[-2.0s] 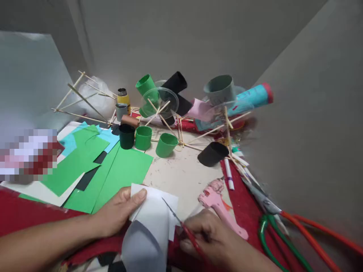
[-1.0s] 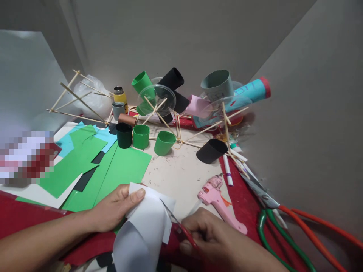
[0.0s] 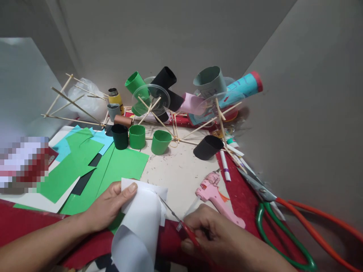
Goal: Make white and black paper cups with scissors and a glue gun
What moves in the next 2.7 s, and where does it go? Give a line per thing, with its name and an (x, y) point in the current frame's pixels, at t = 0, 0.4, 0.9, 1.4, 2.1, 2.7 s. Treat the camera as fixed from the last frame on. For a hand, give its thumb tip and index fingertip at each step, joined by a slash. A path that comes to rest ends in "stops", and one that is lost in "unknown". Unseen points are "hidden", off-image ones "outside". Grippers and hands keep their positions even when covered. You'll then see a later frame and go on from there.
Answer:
white paper cup: (138, 227) (142, 234) (143, 238) (142, 241) (141, 242) (139, 243)
left hand: (140, 185)/(139, 207) (145, 193)/(143, 214) (148, 198)/(150, 220) (147, 199)/(149, 223) (146, 201)/(143, 227) (146, 201)/(143, 229)
right hand: (185, 248)/(209, 246) (181, 249)/(205, 246) (179, 255)/(202, 248) (182, 251)/(206, 251) (178, 247)/(209, 246) (181, 251)/(207, 252)

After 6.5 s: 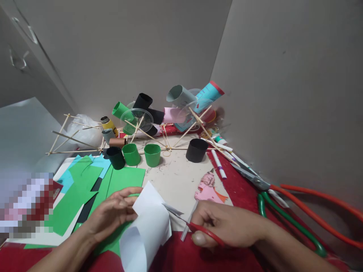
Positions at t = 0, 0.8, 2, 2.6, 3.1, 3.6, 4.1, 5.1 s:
white paper cup: hidden (132, 195) (159, 229) stops
small red-handled scissors: (191, 225) (191, 223) (180, 208) (188, 230) (192, 232) (197, 229) (170, 183) (188, 246)
right hand: (190, 246)/(214, 242) (190, 246)/(216, 240) (179, 215)/(189, 218) outside/(195, 248) (201, 271)/(204, 258) outside/(200, 258) (209, 196)/(199, 196) (180, 249)/(168, 246)

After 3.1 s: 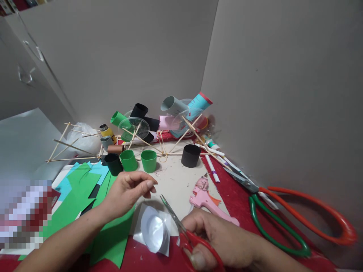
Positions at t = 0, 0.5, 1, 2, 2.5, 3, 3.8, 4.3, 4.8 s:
white paper cup: (153, 229) (153, 229) (153, 229) (153, 229) (156, 209) (163, 213) (148, 221) (148, 226) (134, 199)
small red-handled scissors: (184, 233) (186, 229) (162, 186) (180, 247) (182, 221) (179, 246) (178, 214) (172, 215) (193, 210)
left hand: (156, 180)/(154, 190) (189, 214)/(185, 221) (159, 174)/(158, 182) (136, 224)/(131, 237) (131, 213)/(135, 204) (149, 193)/(157, 195) (148, 190)/(152, 197) (150, 192)/(152, 200) (137, 189)/(136, 186)
right hand: (189, 267)/(196, 259) outside/(191, 258) (197, 197)/(190, 199) (174, 251)/(162, 248) (180, 225)/(174, 230) (178, 239)/(168, 244) (174, 215)/(174, 229) (176, 218)/(180, 235) (176, 222)/(183, 236)

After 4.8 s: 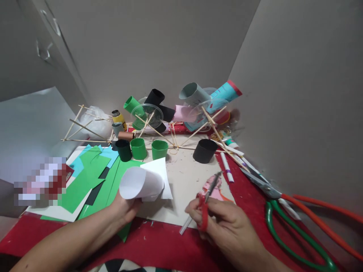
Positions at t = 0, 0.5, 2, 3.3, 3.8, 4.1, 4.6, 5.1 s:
white paper cup: (143, 184) (135, 188) (144, 199) (143, 203) (142, 206) (141, 207) (140, 209) (139, 211)
small red-handled scissors: (205, 202) (179, 216) (177, 210) (179, 206) (182, 208) (182, 209) (182, 211) (182, 212)
left hand: (146, 175)/(145, 172) (144, 188)/(140, 175) (154, 202)/(153, 189) (151, 201)/(151, 190) unknown
right hand: (185, 212)/(191, 225) (167, 239)/(192, 244) (166, 226)/(189, 239) (173, 218)/(198, 230) (174, 221)/(202, 231) (173, 224)/(202, 232) (175, 229)/(203, 233) (176, 232)/(206, 232)

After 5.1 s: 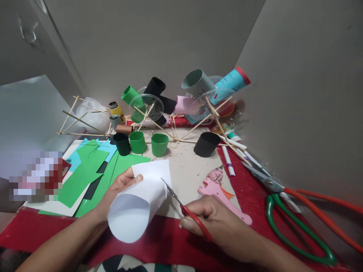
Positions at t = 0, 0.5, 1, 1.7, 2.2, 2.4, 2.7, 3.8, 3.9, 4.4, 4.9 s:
white paper cup: (138, 208) (136, 209) (134, 207) (131, 200) (137, 187) (132, 178) (124, 165) (155, 192) (155, 192) (155, 192) hidden
small red-handled scissors: (183, 209) (180, 209) (180, 208) (181, 206) (190, 204) (198, 201) (199, 197) (195, 223) (188, 236) (191, 196) (187, 205)
white paper scrap: hidden hidden hidden hidden hidden (175, 177) (175, 177) (179, 185) (165, 156) (95, 203) hidden
left hand: (142, 178)/(145, 175) (140, 177)/(149, 172) (139, 174)/(148, 170) (144, 168)/(152, 167) (147, 171)/(148, 171) unknown
right hand: (177, 230)/(208, 229) (170, 230)/(203, 230) (172, 227)/(205, 228) (172, 226)/(203, 227) (186, 227)/(214, 221) (201, 219)/(224, 224) (209, 211)/(219, 221) (200, 252)/(226, 239) (208, 261)/(231, 247) (184, 217)/(211, 216) (185, 212)/(194, 217)

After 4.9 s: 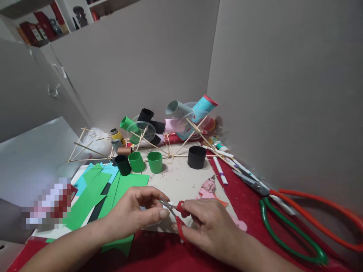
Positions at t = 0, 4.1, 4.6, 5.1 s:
small red-handled scissors: (178, 213) hidden (165, 227) (202, 208)
left hand: (172, 213)/(170, 208) (176, 240)/(180, 227) (160, 225)/(169, 226) (119, 180)/(119, 193)

